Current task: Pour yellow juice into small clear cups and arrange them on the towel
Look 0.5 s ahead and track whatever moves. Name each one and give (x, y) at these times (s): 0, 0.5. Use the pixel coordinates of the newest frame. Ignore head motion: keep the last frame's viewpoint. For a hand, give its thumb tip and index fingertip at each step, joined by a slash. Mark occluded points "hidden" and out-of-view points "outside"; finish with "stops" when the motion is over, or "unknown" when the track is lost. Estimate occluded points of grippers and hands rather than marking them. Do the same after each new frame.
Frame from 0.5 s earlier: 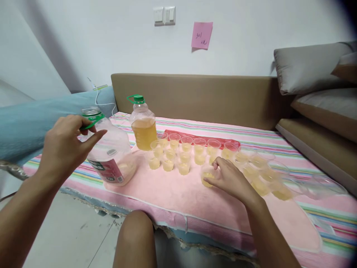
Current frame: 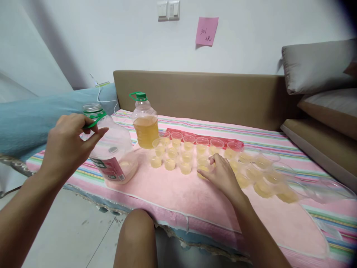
left hand: (105, 128)/(92, 133) (109, 127)/(93, 126)

